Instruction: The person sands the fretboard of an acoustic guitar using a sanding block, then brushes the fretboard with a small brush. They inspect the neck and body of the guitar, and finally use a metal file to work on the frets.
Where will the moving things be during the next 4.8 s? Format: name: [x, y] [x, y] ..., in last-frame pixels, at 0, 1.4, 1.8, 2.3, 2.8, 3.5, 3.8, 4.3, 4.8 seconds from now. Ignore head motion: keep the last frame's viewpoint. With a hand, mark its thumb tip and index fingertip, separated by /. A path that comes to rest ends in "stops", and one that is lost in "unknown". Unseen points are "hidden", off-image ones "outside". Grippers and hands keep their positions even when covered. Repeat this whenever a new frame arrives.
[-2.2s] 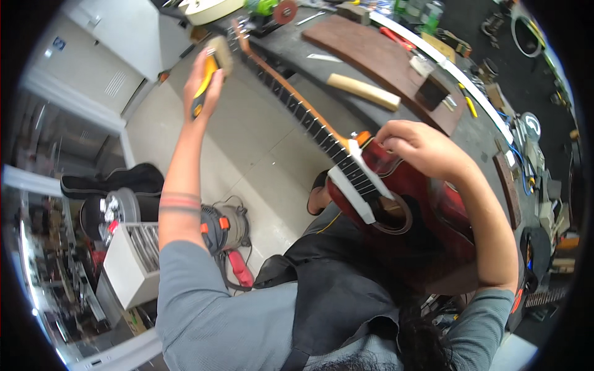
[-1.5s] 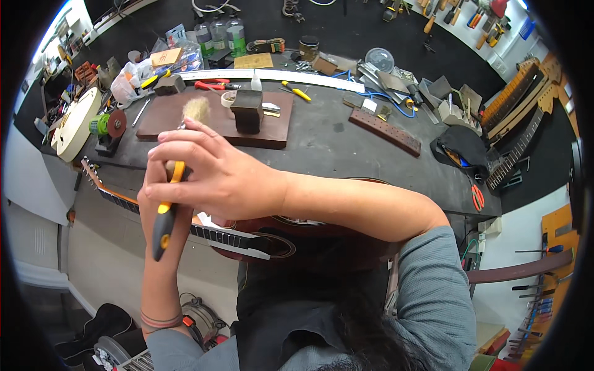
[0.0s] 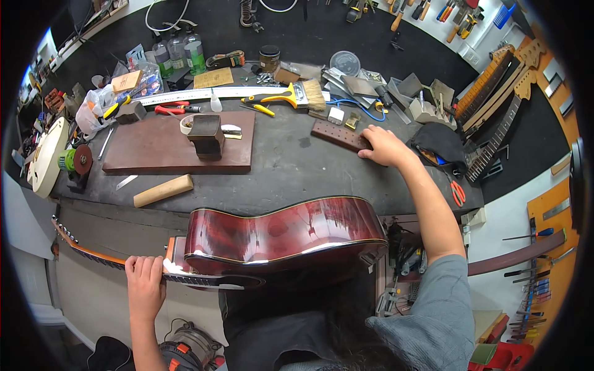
red acoustic guitar: [251, 255] [247, 257] [242, 259] [256, 267] [343, 226] [363, 165] [371, 168] [348, 172] [347, 157]
long brown wooden block with holes: [342, 136] [304, 105] [295, 105] stops
dark wooden neck rest block: [207, 137] [207, 137] [207, 137] [207, 137] [207, 137] [207, 137] [207, 137] [208, 137] [203, 124]
left hand: [160, 278]/[160, 260] [157, 284]/[157, 264] [154, 284]/[152, 266] [151, 282]/[151, 263] [222, 255]/[233, 221] [276, 191]/[283, 162] [287, 193]/[287, 168] [271, 178]/[277, 159] [272, 162]/[276, 149]
right hand: [361, 154]/[364, 137] [350, 115]/[351, 108] [387, 192]/[382, 176] [379, 255]/[362, 244] [468, 209]/[444, 201] [455, 162]/[436, 167] [431, 119]/[436, 107] [242, 136]/[196, 127] [216, 123]/[186, 123]

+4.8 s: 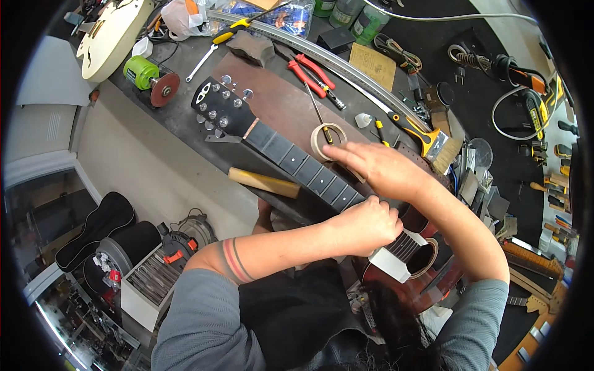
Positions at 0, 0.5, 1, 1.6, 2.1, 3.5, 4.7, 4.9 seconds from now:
red acoustic guitar: [413, 252] [406, 251] [399, 244] [408, 246] [402, 239] [393, 239] [415, 241] [415, 241]
thin metal file with yellow and black handle: [319, 116] [319, 114] [330, 77] [450, 298] hidden hidden [358, 236] [320, 232]
left hand: [373, 233]/[383, 226] [384, 226]/[394, 216] [354, 217]/[378, 193] [336, 206]/[357, 186] [324, 194]/[346, 172] [322, 203]/[345, 182] [351, 269]/[351, 250] [306, 258]/[306, 245]
right hand: [359, 169]/[330, 148] [309, 99]/[323, 92] [325, 62]/[334, 60] [455, 293]/[449, 295] [442, 270]/[437, 275] [466, 197]/[467, 194] [370, 245]/[359, 238] [326, 229]/[319, 224]

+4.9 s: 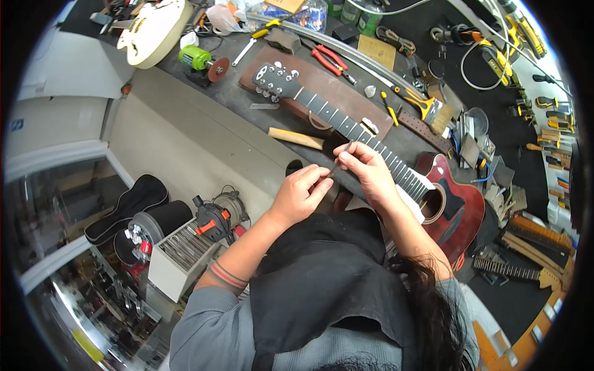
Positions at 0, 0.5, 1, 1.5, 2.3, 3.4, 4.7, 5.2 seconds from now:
thin metal file with yellow and black handle: [338, 162] [317, 127] [323, 118] [322, 119] [325, 116] [319, 125] [321, 123] [310, 140]
left hand: [328, 182]/[328, 172] [307, 142]/[310, 129] [311, 136]/[317, 120] [306, 138]/[315, 124] [309, 141]/[320, 121] [305, 146]/[315, 126] [305, 141]/[316, 126] [296, 157]/[304, 144]
right hand: [341, 154]/[337, 154] [343, 122]/[344, 117] [331, 132]/[335, 114] [333, 136]/[327, 116] stops

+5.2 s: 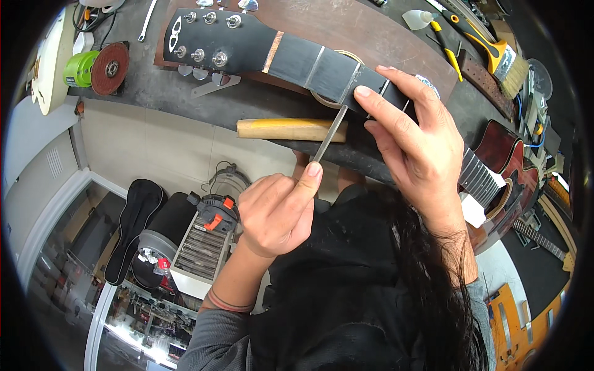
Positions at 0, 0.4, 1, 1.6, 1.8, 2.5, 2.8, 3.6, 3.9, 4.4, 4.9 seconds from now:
thin metal file with yellow and black handle: [326, 143] [364, 69] [316, 150] [349, 94] [344, 101] [336, 118] [332, 124] [327, 133] [338, 106] [339, 105] [357, 67]
left hand: [304, 179]/[317, 164] [329, 138]/[350, 101] [300, 186]/[311, 162] [318, 151]/[337, 118] [321, 150]/[340, 119] [313, 160]/[331, 129] [312, 165]/[328, 132] [306, 168]/[328, 134] [315, 153]/[336, 119] [314, 155]/[336, 119] [323, 135]/[346, 100]

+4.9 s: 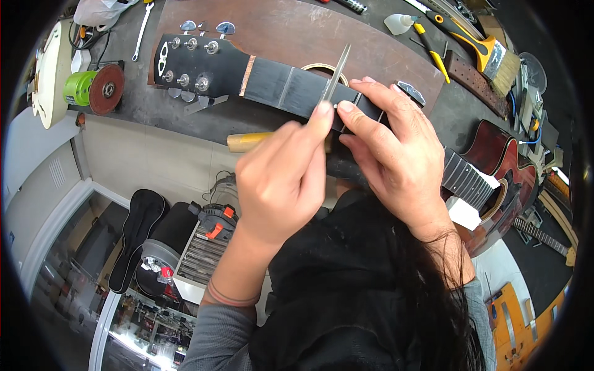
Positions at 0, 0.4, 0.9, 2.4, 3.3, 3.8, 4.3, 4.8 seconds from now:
thin metal file with yellow and black handle: [334, 82] [327, 97] [308, 151] [307, 144] [317, 127] [184, 123] [341, 108] [330, 140]
left hand: [305, 149]/[322, 115] [301, 161]/[315, 130] [291, 182]/[305, 152] [291, 179]/[306, 154] [296, 172]/[310, 143] [173, 146]/[194, 85] [319, 160]/[321, 131] [314, 175]/[323, 149]
right hand: [352, 139]/[343, 108] [354, 140]/[345, 107] [356, 139]/[346, 107] [356, 138]/[346, 105] [356, 137]/[346, 106] [385, 153]/[363, 127] [366, 141]/[378, 96] [362, 142]/[376, 97]

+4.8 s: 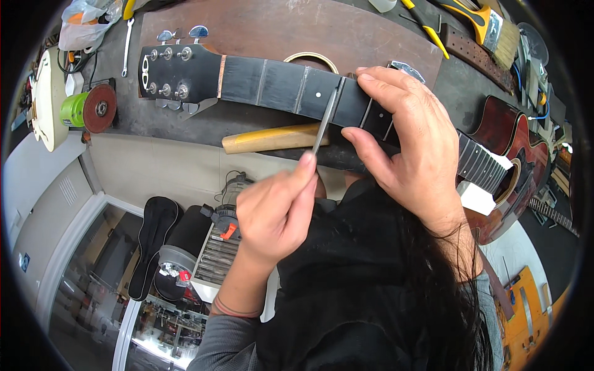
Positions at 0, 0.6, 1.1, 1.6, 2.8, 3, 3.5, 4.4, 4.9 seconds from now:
thin metal file with yellow and black handle: [321, 132] [329, 113] [317, 139] [337, 72] [326, 121] [335, 85] [329, 116] [332, 98] [333, 105]
left hand: [310, 170]/[314, 142] [311, 164]/[316, 134] [307, 173]/[313, 147] [320, 139]/[326, 107] [310, 166]/[317, 135] [316, 153]/[323, 123] [309, 169]/[318, 140] [314, 156]/[321, 122] [311, 161]/[320, 132]

